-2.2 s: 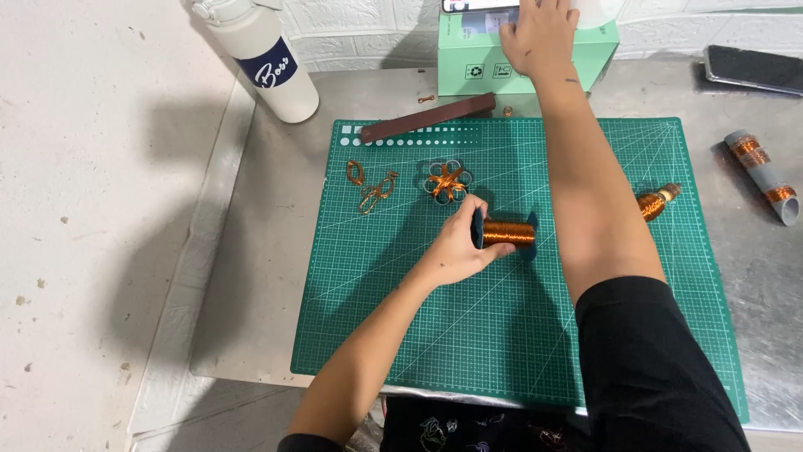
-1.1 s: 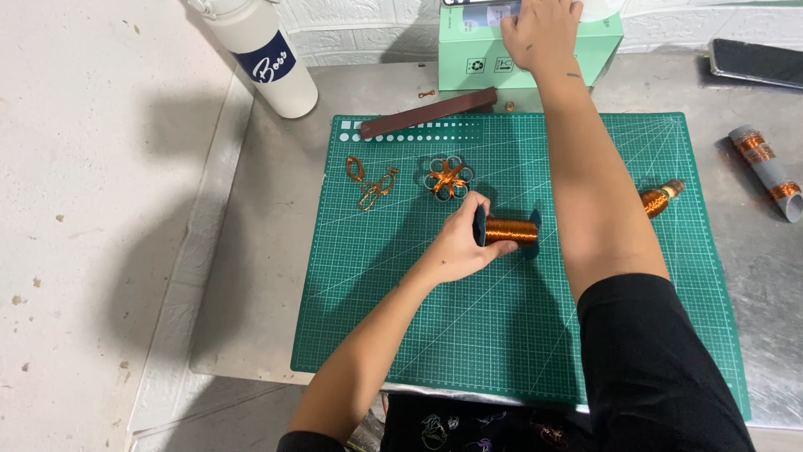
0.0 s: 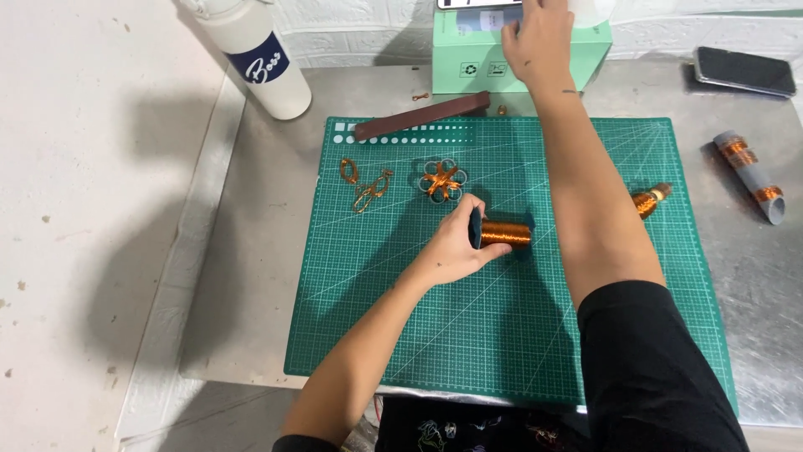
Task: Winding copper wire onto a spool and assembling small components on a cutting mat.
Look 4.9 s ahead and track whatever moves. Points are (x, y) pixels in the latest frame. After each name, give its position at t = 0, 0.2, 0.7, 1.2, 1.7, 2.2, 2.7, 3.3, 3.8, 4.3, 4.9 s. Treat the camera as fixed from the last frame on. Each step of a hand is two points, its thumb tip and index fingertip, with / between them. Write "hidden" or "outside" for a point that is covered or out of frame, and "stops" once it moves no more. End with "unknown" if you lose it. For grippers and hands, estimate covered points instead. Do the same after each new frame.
blue spool of copper wire: (503, 232) (504, 233) (504, 232) (504, 233) (504, 232) (492, 213) (446, 179) (302, 152) (333, 165) (472, 214) (481, 217)
copper-wound motor armature: (642, 203) (642, 203) (642, 203) (642, 203) (642, 203) (642, 203) (663, 218) (689, 193) (695, 190) (706, 197) (706, 197)
left hand: (506, 248)/(481, 223) (506, 249)/(481, 223) (507, 247)/(482, 223) (506, 248)/(481, 223) (507, 249)/(481, 224) (499, 227)/(472, 208) (462, 187)/(431, 180) (311, 154)/(288, 165) (343, 179)/(312, 164) (491, 229)/(446, 206) (500, 232)/(455, 210)
right hand: (518, 21)/outside (525, 24)/(527, 21) (526, 26)/(529, 21) (526, 27)/(527, 25) (525, 26)/(525, 23) (577, 74)/(558, 51) (668, 235)/(634, 204) (694, 207)/(690, 169) (687, 197)/(682, 150) (517, 259)/(519, 222) (516, 254)/(507, 270)

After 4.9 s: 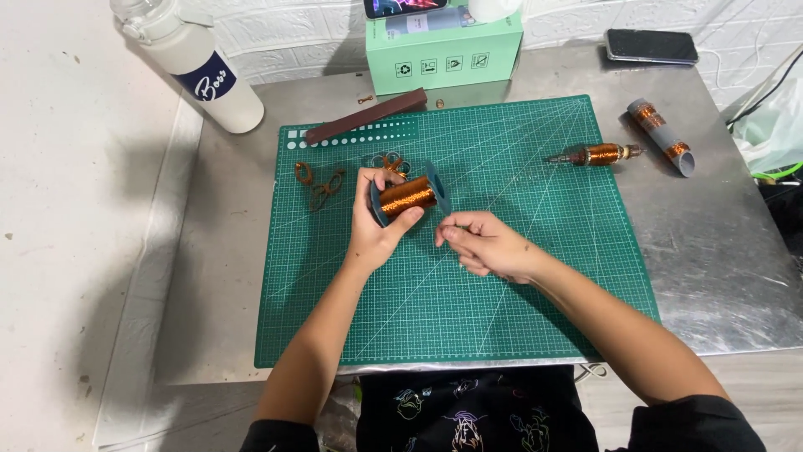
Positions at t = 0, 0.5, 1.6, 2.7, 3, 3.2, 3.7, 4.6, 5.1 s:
blue spool of copper wire: (408, 196) (436, 229) (434, 249) (439, 246) (415, 200) (415, 209) (436, 245) (388, 181) (368, 171)
left hand: (426, 207)/(385, 192) (430, 220)/(422, 211) (431, 236)/(429, 230) (431, 240)/(428, 230) (403, 198)/(394, 191) (402, 198)/(399, 191) (427, 236)/(424, 226) (398, 185)/(372, 182) (372, 172)/(352, 177)
right hand: (447, 227)/(440, 242) (468, 226)/(457, 217) (456, 222)/(453, 225) (466, 214)/(472, 227) (441, 251)/(440, 258) (443, 243)/(442, 254) (455, 223)/(464, 227) (463, 212)/(444, 197) (458, 206)/(448, 199)

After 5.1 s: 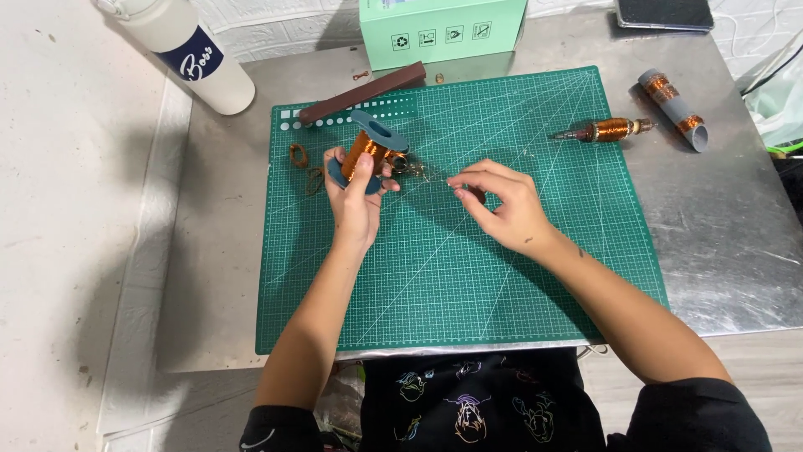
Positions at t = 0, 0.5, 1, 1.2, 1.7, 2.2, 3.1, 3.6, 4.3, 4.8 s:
blue spool of copper wire: (364, 153) (396, 167) (408, 176) (415, 182) (382, 163) (384, 162) (402, 175) (405, 177) (419, 183) (405, 176)
left hand: (368, 154)/(347, 160) (407, 172)/(376, 171) (419, 185)/(386, 175) (429, 193)/(394, 178) (389, 167)/(368, 166) (382, 166)/(368, 165) (406, 181)/(383, 169) (409, 182)/(386, 171) (433, 192)/(398, 179) (416, 182)/(383, 173)
right hand: (459, 188)/(449, 182) (455, 190)/(447, 183) (441, 200)/(455, 174) (444, 198)/(453, 180) (451, 205)/(451, 204) (444, 219)/(448, 174) (459, 205)/(446, 193) (461, 204)/(458, 202) (463, 204)/(461, 205) (469, 193)/(464, 191)

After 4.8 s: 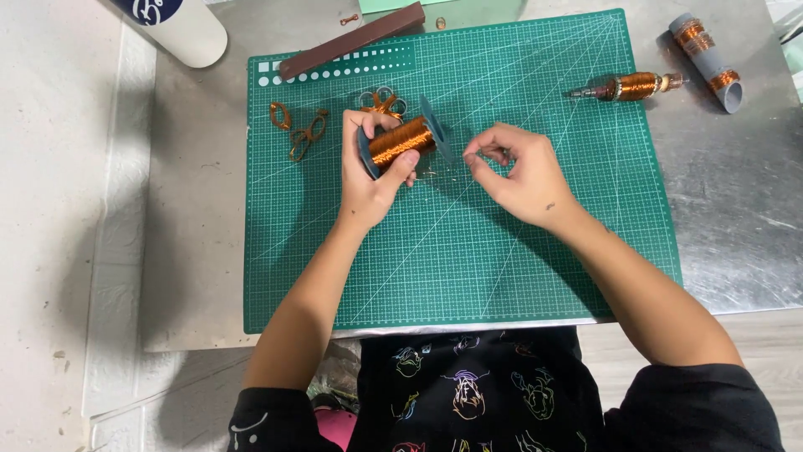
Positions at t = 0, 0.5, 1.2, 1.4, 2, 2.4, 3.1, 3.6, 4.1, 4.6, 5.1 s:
blue spool of copper wire: (401, 142) (357, 117) (392, 131) (400, 134) (398, 139) (422, 167) (339, 147) (177, 107) (207, 101) (343, 116) (378, 132)
left hand: (414, 149)/(376, 138) (369, 122)/(335, 117) (405, 137)/(368, 131) (415, 140)/(375, 134) (412, 152)/(376, 135) (438, 183)/(403, 155) (304, 172)/(335, 128) (154, 118)/(189, 94) (191, 106)/(209, 84) (354, 130)/(321, 120) (394, 137)/(352, 130)
right hand: (475, 161)/(469, 158) (479, 161)/(479, 153) (453, 180)/(441, 171) (459, 171)/(450, 162) (468, 153)/(466, 155) (465, 160)/(458, 159) (500, 123)/(501, 124) (573, 123)/(578, 137) (566, 165)/(567, 171) (541, 206)/(563, 79) (400, 177)/(397, 188)

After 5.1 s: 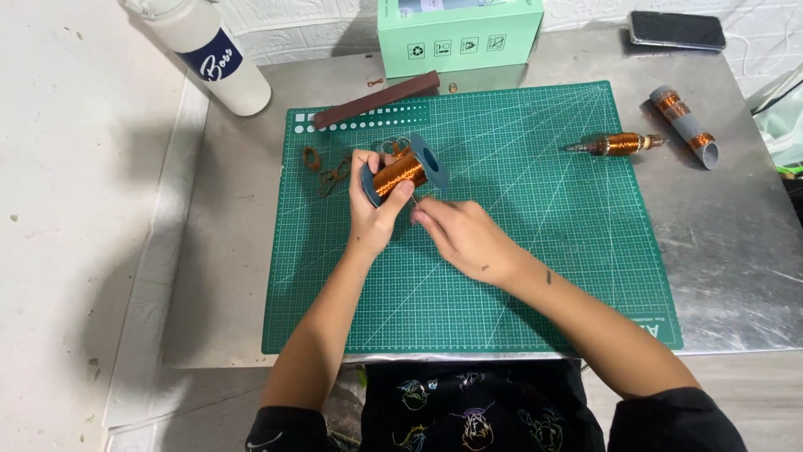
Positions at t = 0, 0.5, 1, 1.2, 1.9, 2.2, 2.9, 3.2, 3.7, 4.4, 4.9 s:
blue spool of copper wire: (400, 175) (390, 163) (443, 225) (448, 228) (424, 190) (439, 237) (414, 175) (430, 220) (442, 204) (403, 169) (385, 160)
left hand: (413, 179)/(378, 172) (390, 165)/(376, 161) (444, 235)/(431, 213) (443, 236)/(437, 215) (410, 174)/(412, 170) (440, 230)/(437, 217) (413, 177)/(394, 170) (431, 226)/(425, 203) (440, 213)/(424, 190) (413, 176)/(386, 169) (379, 161)/(376, 163)
right hand: (417, 212)/(413, 222) (449, 201)/(450, 229) (470, 194)/(482, 215) (475, 194)/(490, 216) (450, 217)/(456, 234) (465, 194)/(477, 210) (448, 214)/(448, 228) (470, 196)/(465, 210) (458, 206)/(463, 211) (475, 186)/(451, 183) (468, 186)/(448, 173)

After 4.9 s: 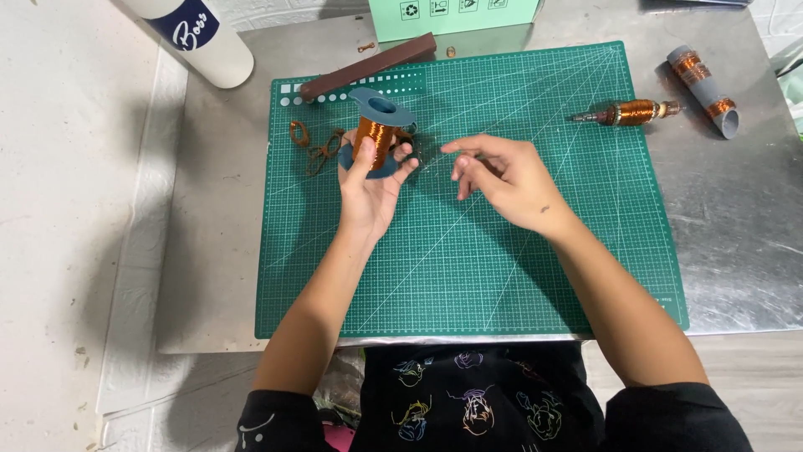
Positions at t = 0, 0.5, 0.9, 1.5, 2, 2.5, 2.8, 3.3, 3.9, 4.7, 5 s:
blue spool of copper wire: (375, 136) (394, 143) (386, 136) (396, 145) (398, 146) (400, 146) (408, 150) (404, 150) (405, 147) (396, 142) (387, 136)
left hand: (368, 137)/(366, 139) (398, 148)/(374, 149) (382, 137)/(369, 143) (389, 145)/(390, 141) (394, 145)/(390, 143) (399, 146)/(388, 147) (412, 156)/(388, 154) (414, 158)/(376, 155) (417, 151)/(380, 148) (406, 146)/(373, 144) (396, 139)/(366, 141)
right hand: (467, 163)/(444, 149) (445, 182)/(431, 175) (432, 193)/(429, 192) (453, 164)/(441, 168) (464, 159)/(446, 146) (449, 190)/(442, 158) (441, 187)/(446, 166) (459, 153)/(467, 140) (475, 139)/(475, 149) (487, 132)/(503, 148) (490, 130)/(498, 123)

